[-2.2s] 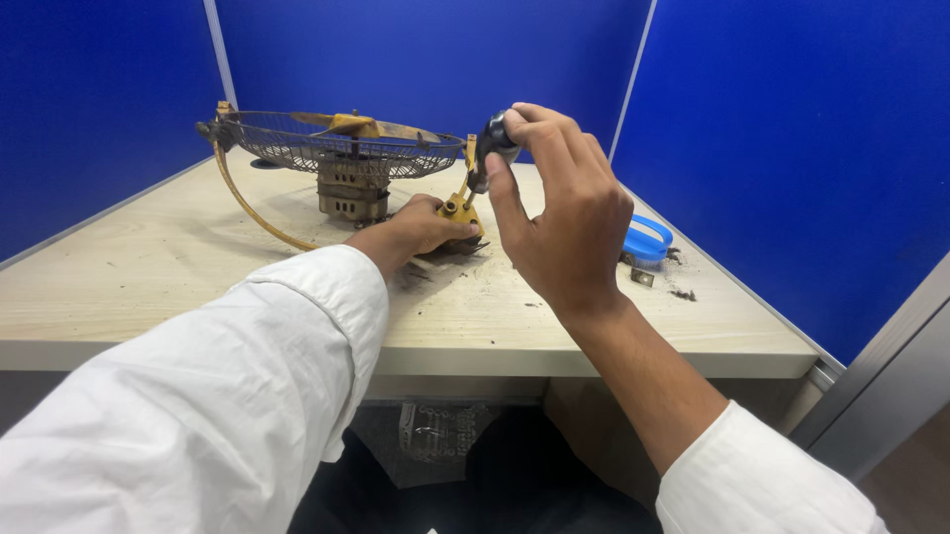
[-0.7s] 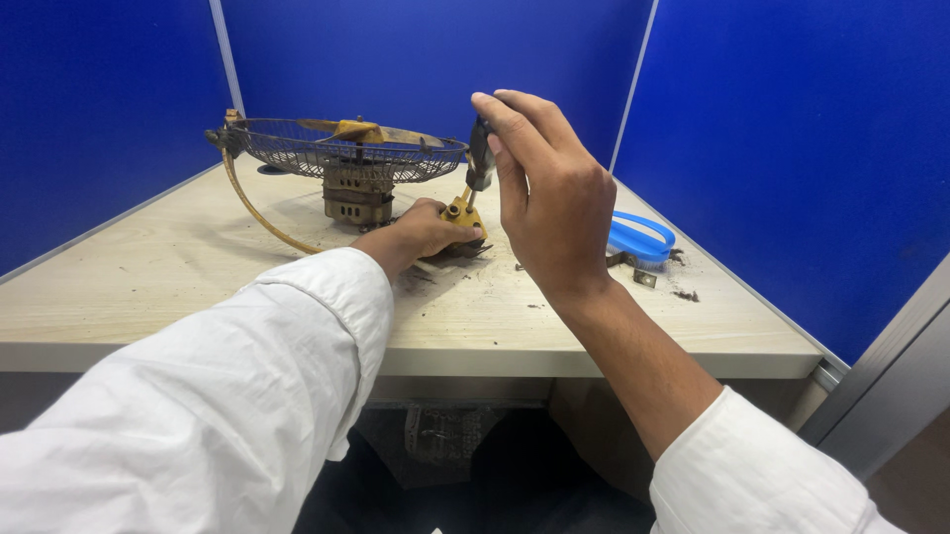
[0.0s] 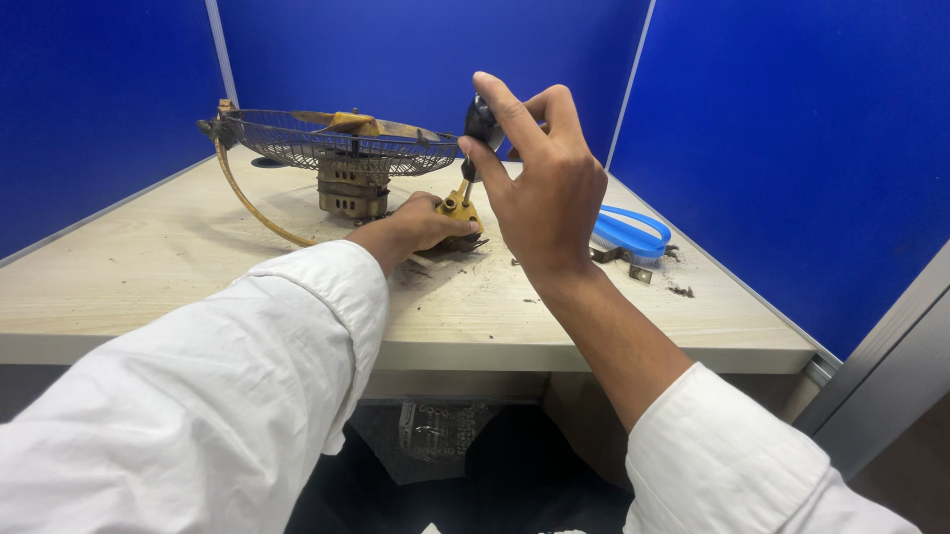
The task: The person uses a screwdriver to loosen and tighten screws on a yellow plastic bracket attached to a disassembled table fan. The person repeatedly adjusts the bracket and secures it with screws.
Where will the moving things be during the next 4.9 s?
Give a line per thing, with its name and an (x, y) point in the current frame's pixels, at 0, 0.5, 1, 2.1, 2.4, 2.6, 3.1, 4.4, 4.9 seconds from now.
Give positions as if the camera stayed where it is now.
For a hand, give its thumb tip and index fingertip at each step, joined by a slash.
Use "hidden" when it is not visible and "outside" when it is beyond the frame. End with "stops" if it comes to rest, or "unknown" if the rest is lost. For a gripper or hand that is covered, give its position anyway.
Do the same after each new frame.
black-handled screwdriver: (475, 144) (477, 148) (489, 147) (492, 173) (485, 171) (496, 165) (496, 159) (481, 154) (479, 155)
left hand: (476, 229)/(439, 211) (477, 230)/(443, 216) (477, 228)/(442, 214) (476, 230)/(441, 216) (476, 229)/(444, 217) (478, 230)/(443, 216) (478, 232)/(449, 222) (477, 231)/(455, 227) (478, 231)/(455, 228)
right hand: (464, 144)/(480, 76) (475, 146)/(493, 79) (493, 137)/(510, 69) (483, 151)/(500, 98) (487, 163)/(488, 93) (483, 154)/(507, 80) (481, 164)/(521, 61) (492, 168)/(479, 53) (490, 150)/(496, 44)

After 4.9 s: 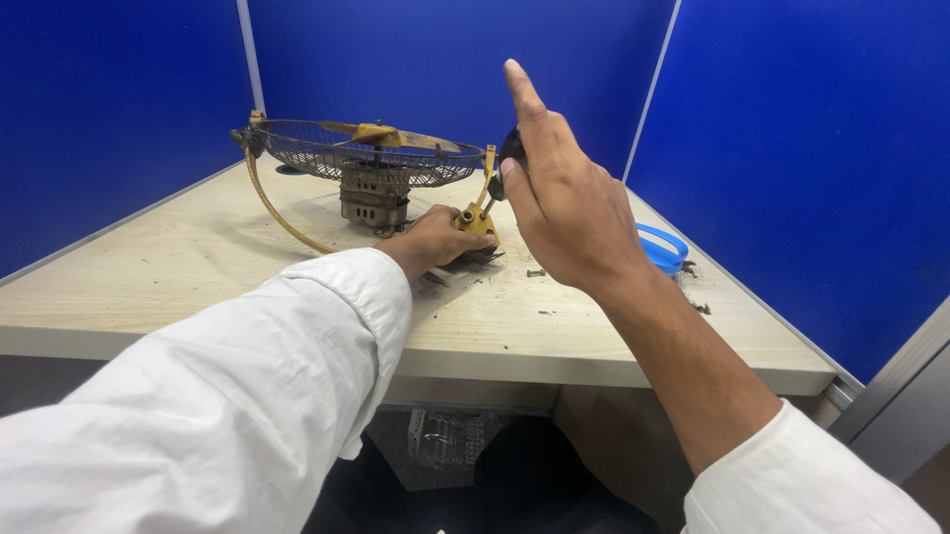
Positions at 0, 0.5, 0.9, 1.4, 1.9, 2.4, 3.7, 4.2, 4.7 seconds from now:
left hand: (495, 242)/(471, 239) (487, 247)/(456, 227) (487, 246)/(452, 222) (492, 243)/(462, 231) stops
right hand: (513, 164)/(524, 63) (507, 147)/(518, 66) (509, 157)/(542, 104) (506, 142)/(528, 95) (512, 138)/(546, 62) (514, 128)/(529, 53) (485, 156)/(512, 98) (493, 153)/(510, 77) (489, 154)/(507, 74)

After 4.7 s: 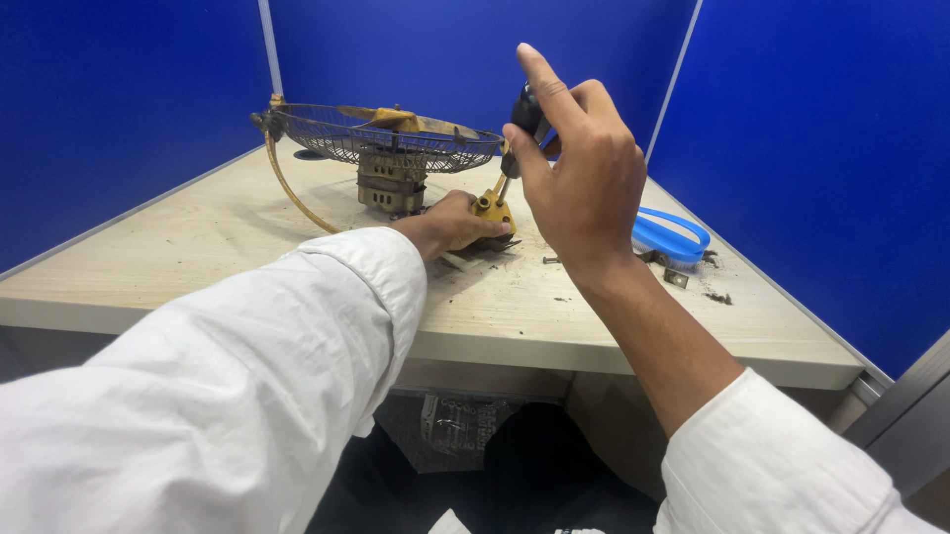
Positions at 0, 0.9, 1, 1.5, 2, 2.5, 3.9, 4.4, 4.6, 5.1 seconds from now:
black-handled screwdriver: (517, 142) (518, 145) (514, 143) (523, 133) (534, 135) (533, 129) (522, 140) (506, 130) (510, 132) (535, 115)
right hand: (510, 135)/(532, 50) (516, 139)/(531, 66) (522, 125)/(531, 50) (507, 112)/(528, 35) (532, 138)/(529, 49) (518, 130)/(540, 45) (526, 137)/(540, 52) (504, 135)/(514, 33) (498, 141)/(502, 52) (507, 123)/(546, 42)

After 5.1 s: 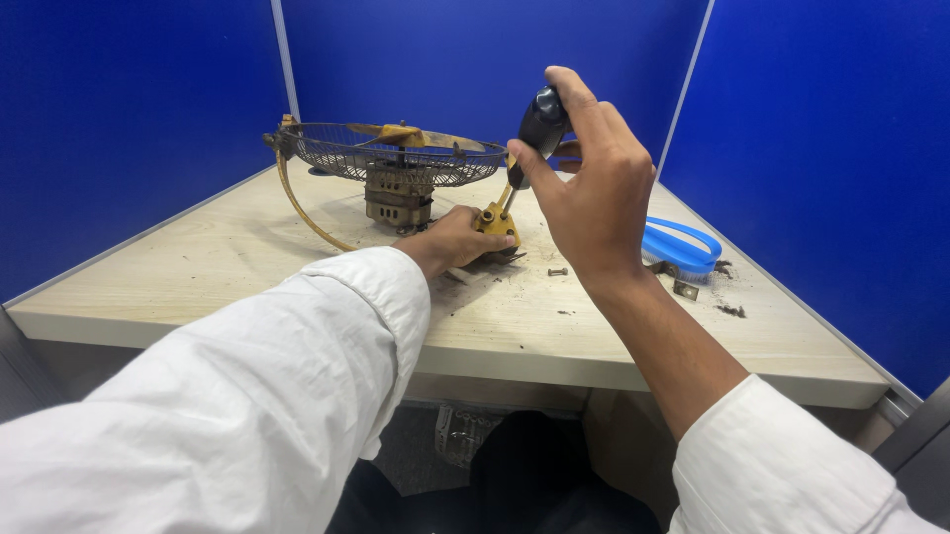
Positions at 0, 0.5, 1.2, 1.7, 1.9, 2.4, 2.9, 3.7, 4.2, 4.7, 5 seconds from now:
black-handled screwdriver: (531, 147) (563, 164) (616, 228) (587, 254) (621, 277) stops
small metal bolt: (557, 271) (557, 271) (557, 271) (557, 271) (557, 271) (557, 271) (557, 271) (560, 263) (520, 263) stops
left hand: (513, 243)/(490, 237) (511, 240)/(494, 236) (506, 248)/(487, 236) (504, 249)/(484, 234) (504, 249)/(486, 236) (459, 215)/(471, 231) (452, 215)/(478, 221) (444, 217)/(456, 206) (526, 269)/(512, 258) (518, 267)/(512, 262) (521, 260)/(520, 273)
right hand: (512, 143)/(549, 67) (567, 141)/(589, 82) (624, 214)/(657, 200) (591, 275)/(594, 257) (561, 273)/(562, 260) (612, 239)/(607, 233) (564, 275)/(550, 257) (563, 259)/(561, 248) (525, 254)/(526, 246) stops

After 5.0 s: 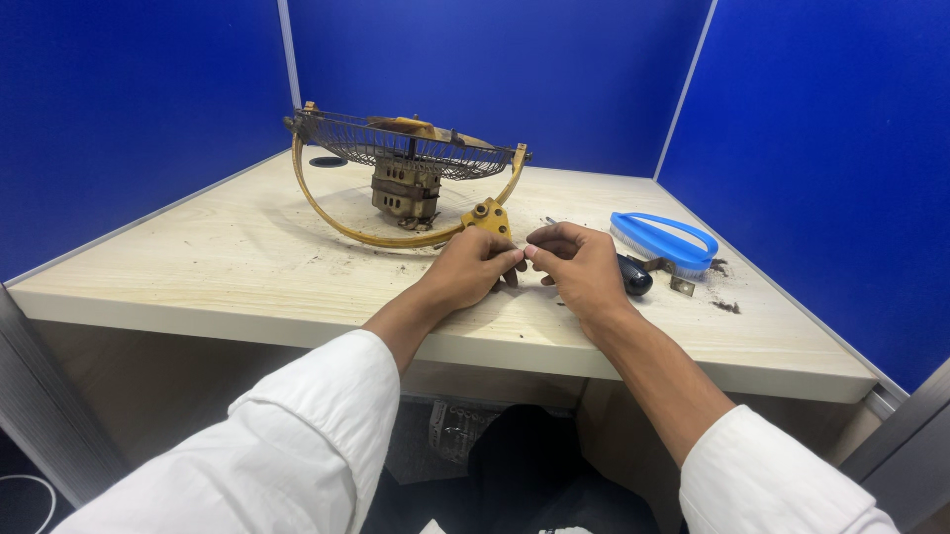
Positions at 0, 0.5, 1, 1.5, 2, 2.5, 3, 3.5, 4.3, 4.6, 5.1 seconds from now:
left hand: (523, 253)/(523, 266) (524, 257)/(515, 258) (520, 262)/(509, 260) (521, 261)/(512, 259) (525, 273)/(511, 267) (525, 277)/(509, 267) (520, 276)/(490, 273) (519, 281)/(505, 276) (506, 263)/(505, 276) (519, 268)/(505, 263) (515, 266)/(508, 265)

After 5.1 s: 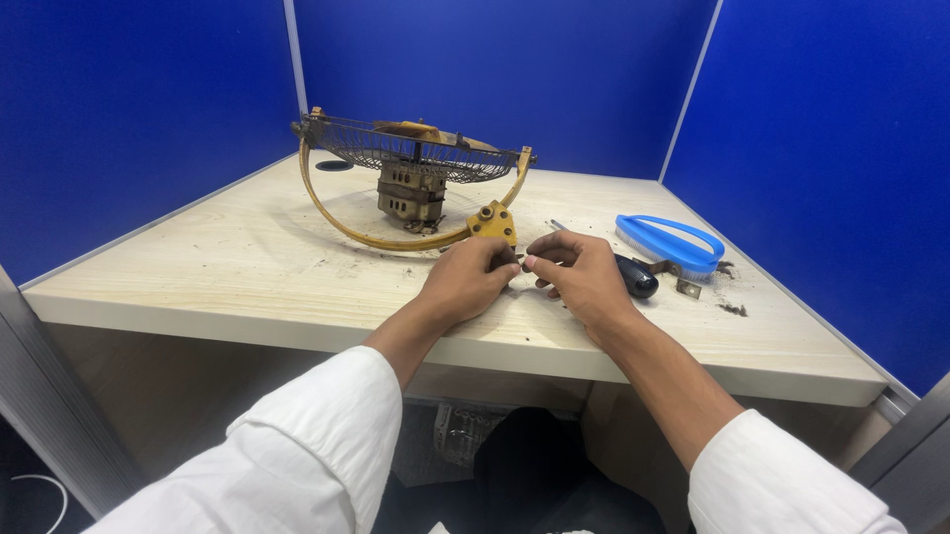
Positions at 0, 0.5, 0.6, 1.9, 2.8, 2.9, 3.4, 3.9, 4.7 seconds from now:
small metal bolt: (521, 260) (503, 268) (502, 267) (512, 263) hidden hidden hidden hidden hidden
left hand: (518, 268)/(511, 267) (497, 269)/(485, 270) (490, 265)/(478, 261) (442, 229)/(425, 210) (489, 247)/(458, 241) (490, 247)/(458, 241) (486, 246)/(469, 218) (505, 263)/(477, 221) (507, 274)/(474, 218)
right hand: (527, 263)/(526, 255) (509, 275)/(504, 258) (506, 277)/(501, 260) (519, 264)/(515, 256) (514, 272)/(516, 243) (514, 272)/(515, 242) (517, 273)/(517, 241) stops

